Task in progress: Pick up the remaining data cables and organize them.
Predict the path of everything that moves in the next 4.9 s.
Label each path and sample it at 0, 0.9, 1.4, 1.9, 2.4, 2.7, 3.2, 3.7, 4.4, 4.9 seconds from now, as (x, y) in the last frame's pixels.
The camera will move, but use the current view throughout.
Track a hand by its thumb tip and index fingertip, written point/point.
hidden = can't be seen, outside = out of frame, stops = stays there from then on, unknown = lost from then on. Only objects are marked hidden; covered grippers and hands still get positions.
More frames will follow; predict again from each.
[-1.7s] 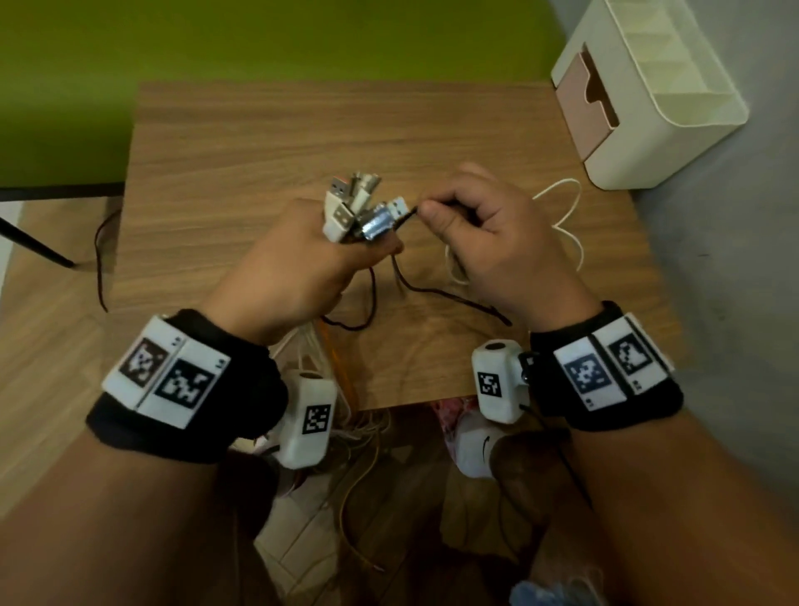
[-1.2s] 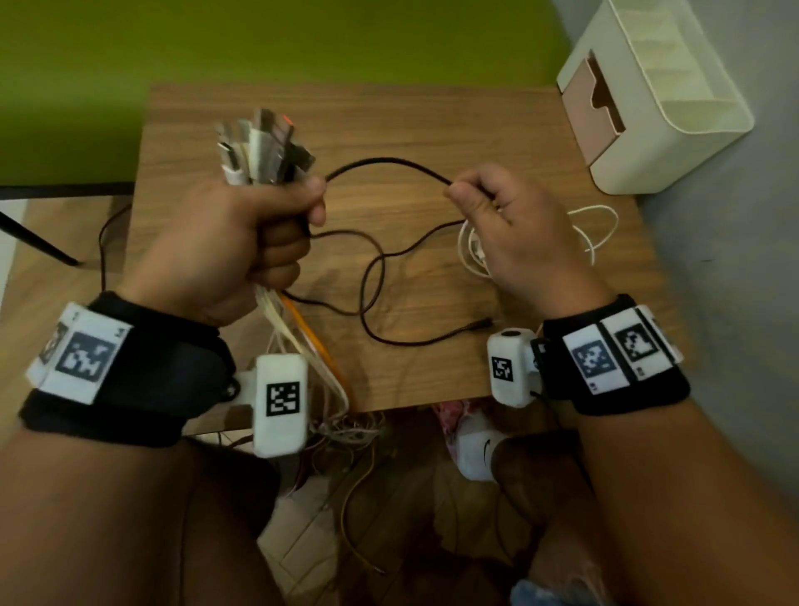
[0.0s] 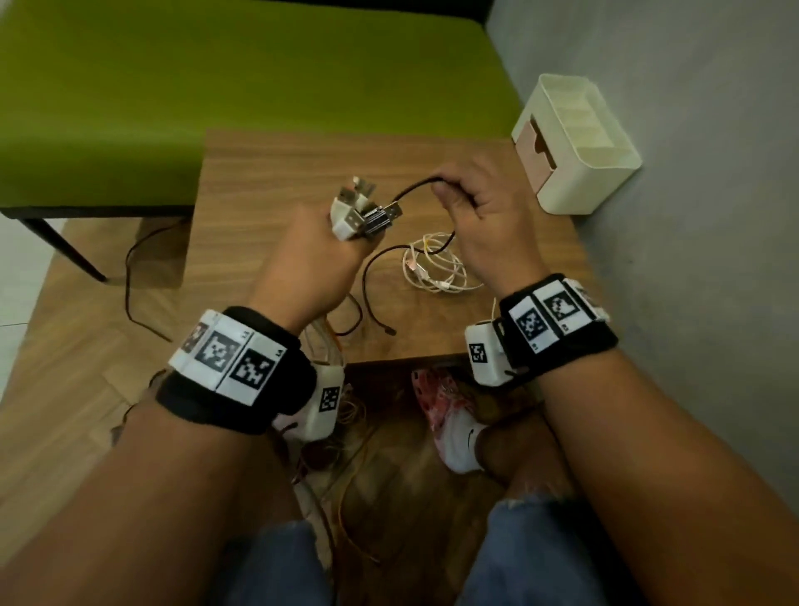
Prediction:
bundle of USB cables: (360, 215) (342, 218) (345, 205) (373, 238) (401, 298) (399, 353) (432, 361) (430, 390) (389, 335) (353, 309)
black data cable: (422, 184) (413, 182) (409, 223) (430, 348) hidden hidden hidden hidden hidden hidden
left hand: (384, 228)/(375, 242) (369, 229)/(364, 228) (391, 212)/(381, 228) (414, 244)/(391, 277) (449, 308)/(448, 335) (427, 362)/(427, 387) (461, 378)/(475, 408) (474, 415)/(480, 426) (425, 348)/(408, 367) (378, 300)/(374, 346)
right hand: (440, 181)/(429, 171) (471, 181)/(464, 165) (520, 182)/(519, 138) (452, 397)/(467, 402) (396, 461)/(408, 490) (472, 390)/(456, 311) (438, 375)/(433, 293) (442, 372)/(417, 328) (419, 324)/(402, 299) (427, 288)/(430, 272)

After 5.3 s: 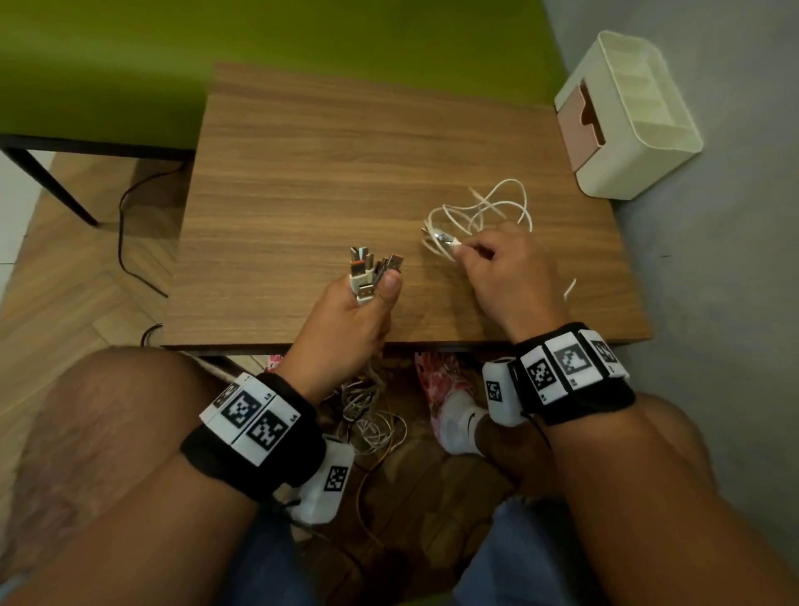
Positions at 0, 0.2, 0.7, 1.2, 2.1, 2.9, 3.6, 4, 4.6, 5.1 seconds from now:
bundle of USB cables: (370, 276) (372, 276) (360, 262) (386, 241) (327, 185) (361, 106) (431, 172) (398, 148) (374, 154) (408, 157)
off-white data cable: (449, 230) (459, 249) (447, 250) (441, 250) (450, 277) (474, 127) (485, 176) (439, 205) (452, 142) (455, 172)
left hand: (399, 268)/(385, 311) (401, 271)/(389, 317) (393, 256)/(392, 281) (424, 235)/(421, 277) (372, 167)/(380, 224) (412, 141)/(396, 162) (458, 200)/(460, 194) (436, 172)/(437, 167) (404, 178)/(399, 190) (444, 186)/(422, 186)
right hand: (458, 239)/(463, 240) (494, 242)/(497, 254) (473, 247)/(466, 255) (424, 280)/(423, 299) (485, 264)/(477, 269) (533, 152)/(537, 156) (462, 179)/(459, 183) (448, 154)/(427, 145) (488, 144)/(484, 138) (440, 177)/(438, 183)

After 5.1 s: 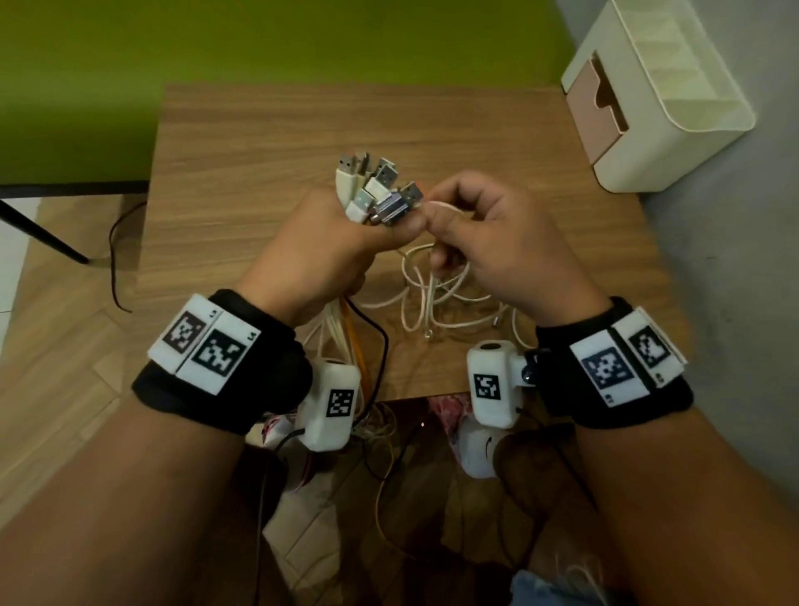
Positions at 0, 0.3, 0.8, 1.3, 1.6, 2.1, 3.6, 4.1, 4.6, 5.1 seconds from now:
bundle of USB cables: (376, 194) (368, 184) (332, 172) (345, 168) (318, 175) (389, 201) (310, 173) (337, 174) (331, 183) (379, 409)
off-white data cable: (437, 207) (427, 197) (425, 204) (415, 197) (439, 156) (415, 270) (405, 186) (421, 191) (436, 215) (491, 509)
left hand: (426, 223)/(398, 227) (421, 196)/(383, 218) (367, 183)/(370, 201) (396, 193)/(386, 211) (361, 210)/(356, 230) (420, 218)/(423, 220) (350, 190)/(346, 199) (378, 200)/(376, 205) (377, 205)/(378, 211) (482, 417)/(462, 468)
right hand: (422, 210)/(420, 218) (441, 195)/(439, 223) (457, 211)/(451, 217) (433, 201)/(440, 213) (506, 163)/(493, 178) (424, 211)/(420, 213) (482, 171)/(469, 162) (469, 185)/(467, 192) (481, 218)/(470, 209) (537, 475)/(515, 458)

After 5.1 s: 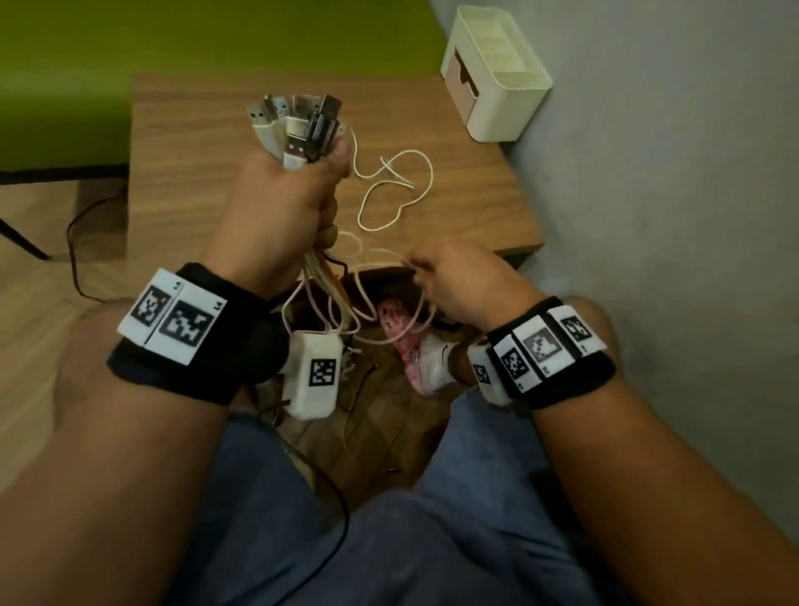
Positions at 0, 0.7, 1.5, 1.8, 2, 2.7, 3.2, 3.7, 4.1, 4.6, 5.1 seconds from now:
bundle of USB cables: (297, 132) (287, 176) (356, 245) (349, 252) (325, 228) (308, 215) (289, 182) (311, 203) (308, 203) (287, 206) (276, 203)
off-white data cable: (381, 262) (359, 307) hidden hidden hidden hidden hidden hidden hidden hidden hidden
thin white data cable: (395, 182) (395, 182) (395, 182) (395, 182) (395, 182) (360, 171) (356, 147) (346, 152) (339, 154) (325, 171) (329, 157)
left hand: (345, 148)/(337, 165) (343, 183)/(334, 199) (401, 281)/(400, 286) (386, 282)/(392, 279) (359, 240)/(376, 240) (332, 215)/(332, 234) (320, 176)/(340, 197) (349, 214)/(353, 224) (353, 213)/(348, 222) (316, 206)/(314, 228) (304, 201)/(305, 217)
right hand: (419, 273)/(409, 274) (374, 355)/(367, 298) (362, 242)/(345, 187) (353, 237)/(324, 206) (328, 226)/(315, 190) (376, 151)/(378, 159) (351, 237)/(349, 238) (349, 198)/(342, 197) (342, 195)/(337, 196) (291, 132)/(285, 99) (329, 127)/(329, 128)

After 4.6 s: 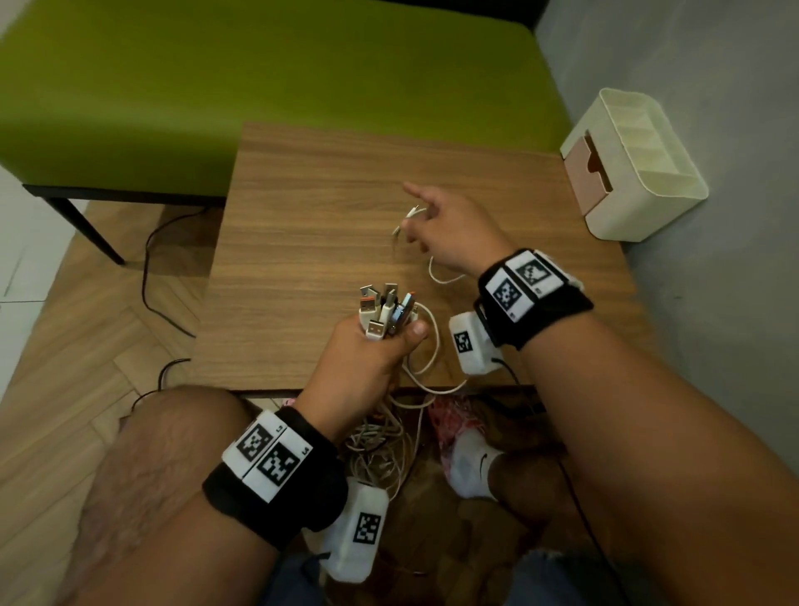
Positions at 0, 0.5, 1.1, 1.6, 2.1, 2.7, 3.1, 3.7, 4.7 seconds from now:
bundle of USB cables: (385, 312) (372, 307) (366, 297) (482, 365) outside (666, 496) (686, 476) (587, 314) (570, 448)
thin white data cable: (434, 275) (444, 262) (462, 339) (523, 434) outside outside outside hidden hidden
left hand: (420, 322)/(408, 338) (406, 313)/(401, 325) (399, 295)/(413, 322) (532, 386)/(533, 410) outside (725, 541)/(703, 581) (729, 530)/(753, 559) (783, 386)/(728, 426) (610, 466)/(613, 517)
right hand: (402, 220)/(401, 180) (445, 221)/(445, 221) (479, 343)/(477, 337) (535, 438)/(518, 440) outside outside/(789, 394) outside (557, 480)/(578, 497) (683, 447)/(677, 429)

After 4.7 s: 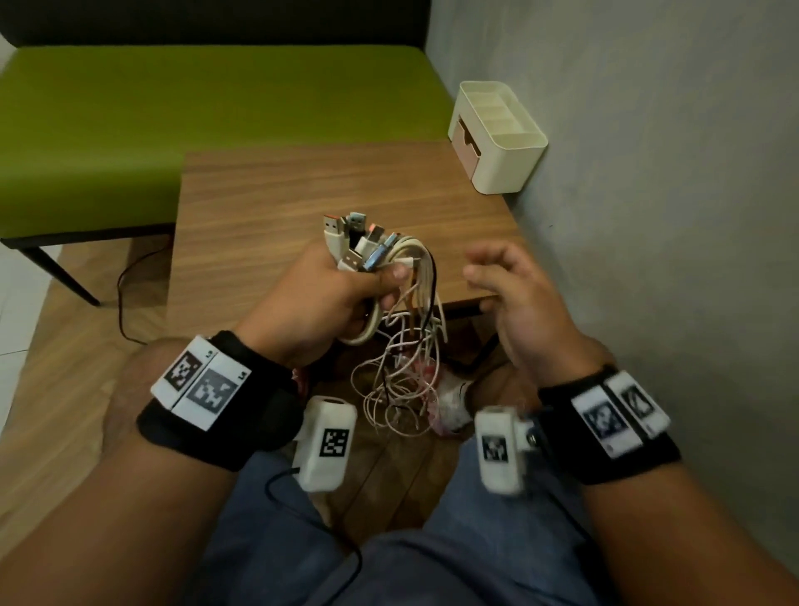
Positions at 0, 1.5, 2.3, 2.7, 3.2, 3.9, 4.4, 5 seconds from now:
bundle of USB cables: (372, 256) (323, 208) (318, 182) (316, 191) (331, 202) (324, 204) (315, 190) (333, 164)
left hand: (406, 270)/(398, 285) (318, 252)/(310, 262) (314, 248)/(306, 260) (317, 253)/(311, 270) (345, 265)/(345, 267) (350, 266)/(353, 261) (311, 214)/(310, 220) (355, 159)/(354, 181)
right hand: (459, 262)/(458, 254) (364, 204)/(390, 229) (363, 110)/(355, 114) (386, 188)/(369, 174) (375, 247)/(355, 239) (370, 249)/(340, 231) (341, 241)/(326, 177) (372, 235)/(351, 215)

